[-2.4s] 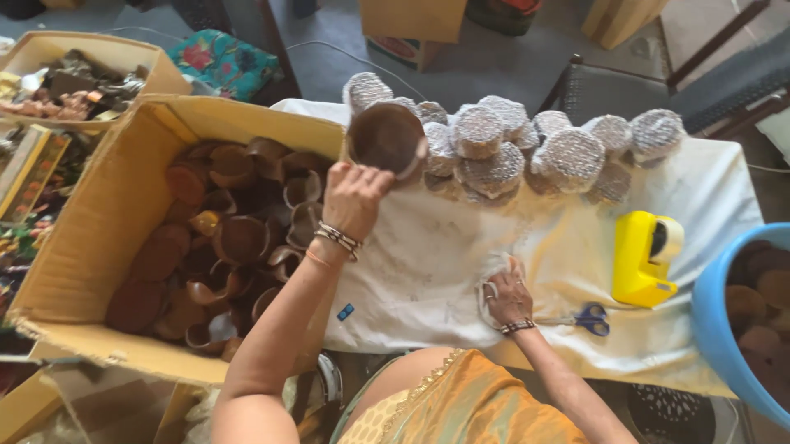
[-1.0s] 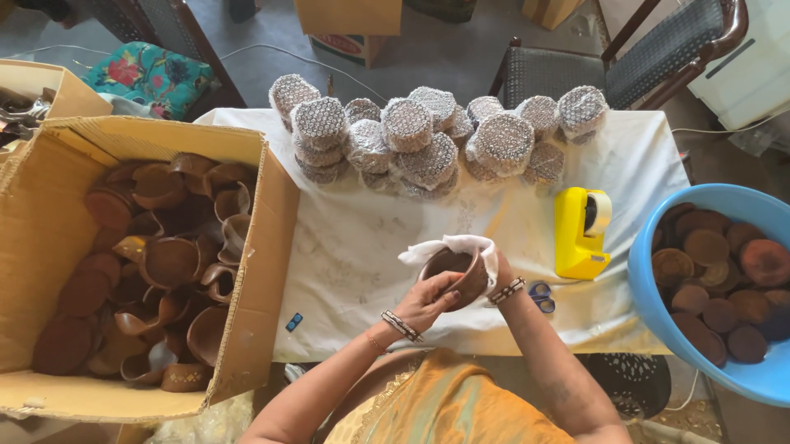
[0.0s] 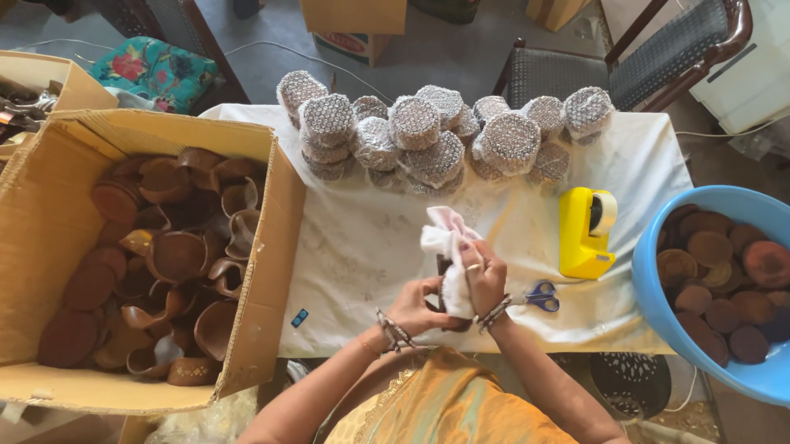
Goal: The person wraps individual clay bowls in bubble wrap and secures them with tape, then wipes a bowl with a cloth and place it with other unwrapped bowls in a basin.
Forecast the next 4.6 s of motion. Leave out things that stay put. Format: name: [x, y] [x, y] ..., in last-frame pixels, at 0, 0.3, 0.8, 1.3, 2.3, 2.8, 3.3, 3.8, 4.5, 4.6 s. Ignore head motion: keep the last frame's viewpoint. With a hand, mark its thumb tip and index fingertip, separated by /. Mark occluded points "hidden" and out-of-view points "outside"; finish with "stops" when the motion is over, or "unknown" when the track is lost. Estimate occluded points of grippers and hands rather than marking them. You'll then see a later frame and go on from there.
brown round bowl with notched rim: [451, 296] [438, 295] [453, 292] [423, 290] [456, 274] [451, 286] [457, 279] [426, 239] stops
white wiping cloth: [451, 253] [438, 258] [470, 266] [438, 252] [439, 241] [480, 249] [469, 241] [450, 283] [435, 256] [419, 260]
left hand: [459, 324]/[459, 294] [452, 316]/[443, 272] [449, 313]/[452, 273] [438, 303]/[433, 287] [453, 310]/[455, 271] [456, 318]/[459, 276] [454, 314]/[448, 290] [399, 237]/[413, 222] [389, 237]/[422, 233] [389, 236]/[431, 238]
right hand: [465, 248]/[455, 248] [431, 272]/[434, 258] [456, 265]/[450, 254] [430, 262]/[434, 250] [484, 242]/[465, 238] [490, 244]/[482, 249] [493, 237]/[477, 224] [468, 268]/[451, 262] [422, 270]/[439, 234] [406, 290]/[404, 259]

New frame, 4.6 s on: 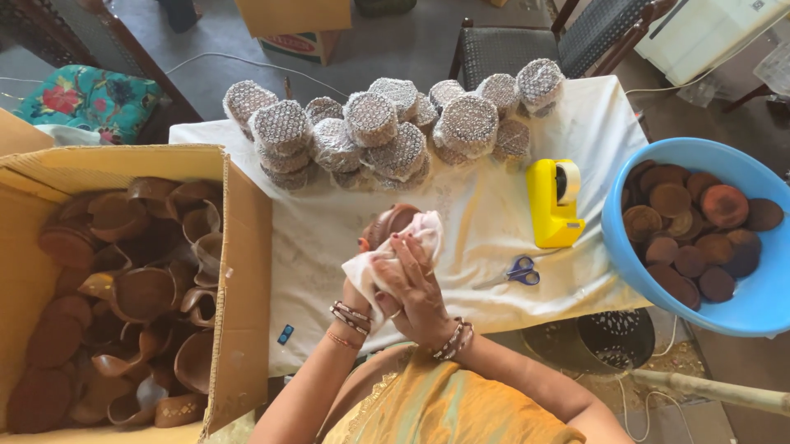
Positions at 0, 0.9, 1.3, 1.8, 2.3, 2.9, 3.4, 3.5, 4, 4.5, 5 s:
brown round bowl with notched rim: [391, 237] [401, 251] [384, 252] [391, 262] [403, 257] [394, 256] [395, 261] [396, 263] [401, 268] stops
white wiping cloth: [389, 260] [387, 289] [399, 264] [404, 273] [396, 285] [398, 285] [410, 266] [410, 269] [383, 257] [405, 237] [427, 235]
left hand: [360, 240]/[401, 236] [366, 248]/[398, 258] [351, 244]/[392, 230] [375, 248]/[394, 228] [391, 263]/[399, 223] [379, 250]/[403, 242] [384, 256]/[394, 228] [386, 257]/[394, 229] [381, 245]/[411, 242] [398, 267]/[406, 239] [393, 264]/[407, 247]
right hand: [381, 292]/[374, 262] [404, 269]/[399, 267] [396, 264]/[421, 235] [406, 270]/[397, 255] [380, 306]/[386, 275] [390, 295]/[389, 275] [402, 292]/[388, 274] [400, 295]/[385, 280] [391, 281]/[384, 269] [418, 258]/[417, 230] [437, 251]/[445, 226]

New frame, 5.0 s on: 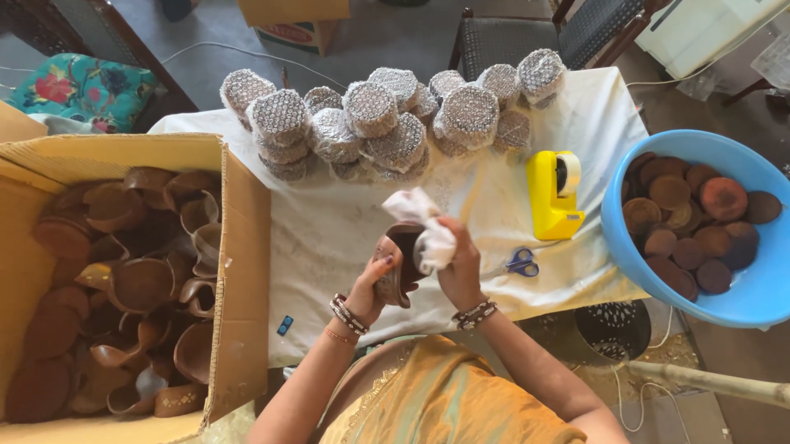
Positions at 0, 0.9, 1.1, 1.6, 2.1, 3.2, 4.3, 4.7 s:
brown round bowl with notched rim: [400, 264] [410, 288] [406, 273] [392, 257] [393, 259] [410, 263] [395, 246] [396, 269]
white wiping cloth: [422, 228] [404, 253] [417, 243] [392, 308] [404, 274] [421, 274] [393, 298] [427, 260]
left hand: [388, 258]/[402, 240] [400, 270]/[414, 259] [408, 274]/[405, 231] [375, 247]/[405, 245] [372, 250]/[397, 244] [397, 258]/[411, 225] [377, 242]/[394, 222] [365, 233]/[393, 235]
right hand: [432, 245]/[440, 220] [409, 264]/[414, 243] [423, 256]/[419, 238] [393, 301]/[385, 282] [408, 291]/[399, 276] [429, 260]/[408, 255] [402, 309]/[397, 270] [417, 294]/[407, 264]

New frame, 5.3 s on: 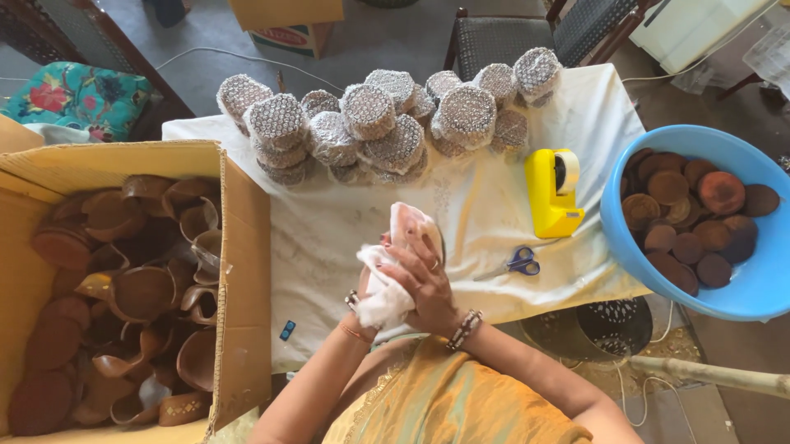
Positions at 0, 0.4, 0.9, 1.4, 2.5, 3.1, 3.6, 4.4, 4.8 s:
brown round bowl with notched rim: [390, 250] [430, 263] [415, 263] [401, 262] [404, 265] [411, 268] [396, 261] [413, 290] [403, 271]
white wiping cloth: [393, 269] [439, 214] [414, 235] [442, 231] [409, 248] [424, 274] [416, 263] [415, 248] [433, 237]
left hand: [379, 242]/[402, 234] [406, 254]/[426, 242] [392, 242]/[408, 228] [356, 236]/[377, 232] [383, 249]/[406, 229] [397, 267]/[414, 225] [381, 252]/[390, 222] [391, 263]/[412, 259] [396, 267]/[404, 227]
right hand: [391, 289]/[385, 265] [450, 211]/[436, 206] [412, 252]/[419, 212] [447, 231]/[427, 220] [411, 268]/[403, 245] [408, 282]/[397, 276] [432, 278]/[422, 254] [420, 258]/[421, 239] [426, 256]/[434, 220]

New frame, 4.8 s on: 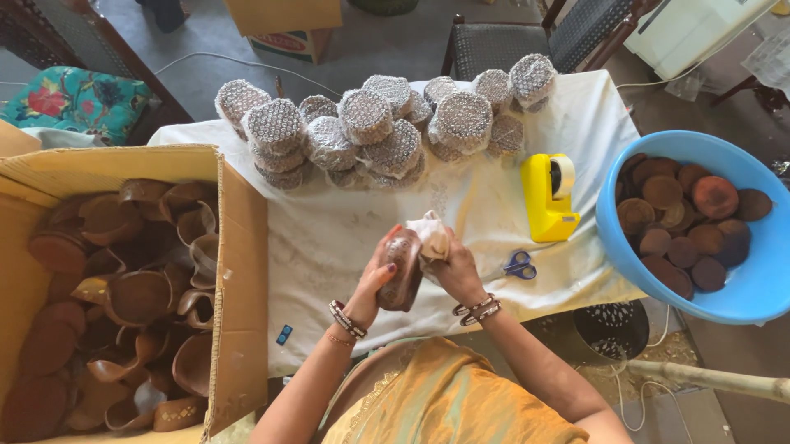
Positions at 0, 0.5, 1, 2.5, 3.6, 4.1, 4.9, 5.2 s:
brown round bowl with notched rim: [400, 270] [404, 282] [406, 276] [414, 255] stops
white wiping cloth: [430, 237] [421, 244] [427, 244] [552, 227] [553, 240] [562, 247] stops
left hand: [393, 266]/[400, 227] [394, 271]/[407, 236] [411, 279]/[405, 238] [363, 275]/[355, 260] [369, 285]/[357, 266] stops
right hand: [423, 255]/[431, 219] [431, 252]/[436, 230] [422, 256]/[427, 229] [544, 243]/[572, 229] [569, 224]/[571, 219] [605, 215]/[633, 197] [605, 229]/[622, 222] [604, 225]/[622, 218]

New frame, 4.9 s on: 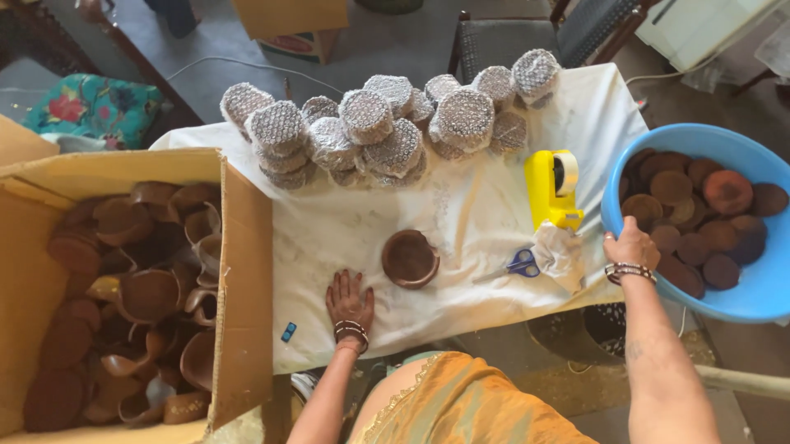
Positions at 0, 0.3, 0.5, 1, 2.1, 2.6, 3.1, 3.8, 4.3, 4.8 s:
reddish round disc: [727, 192] [727, 192] [727, 192] [727, 192] [701, 178] [692, 183] [432, 254] [421, 269] [420, 261] [418, 260]
left hand: [369, 290]/[358, 273] [369, 287]/[358, 270] [370, 286]/[359, 270] [362, 288]/[350, 274] [362, 291]/[350, 275] [373, 292]/[360, 278] [375, 289]/[363, 276] [419, 296]/[415, 281] [425, 292]/[410, 272] [400, 264]/[392, 243]
right hand: [606, 232]/[624, 226] [606, 229]/[624, 221] [602, 231]/[624, 224] [648, 212]/[653, 220] [663, 197]/[708, 170] [685, 180]/[708, 183] [451, 260]/[447, 252] [507, 266]/[506, 256] [509, 270]/[510, 260] [447, 279]/[445, 266]

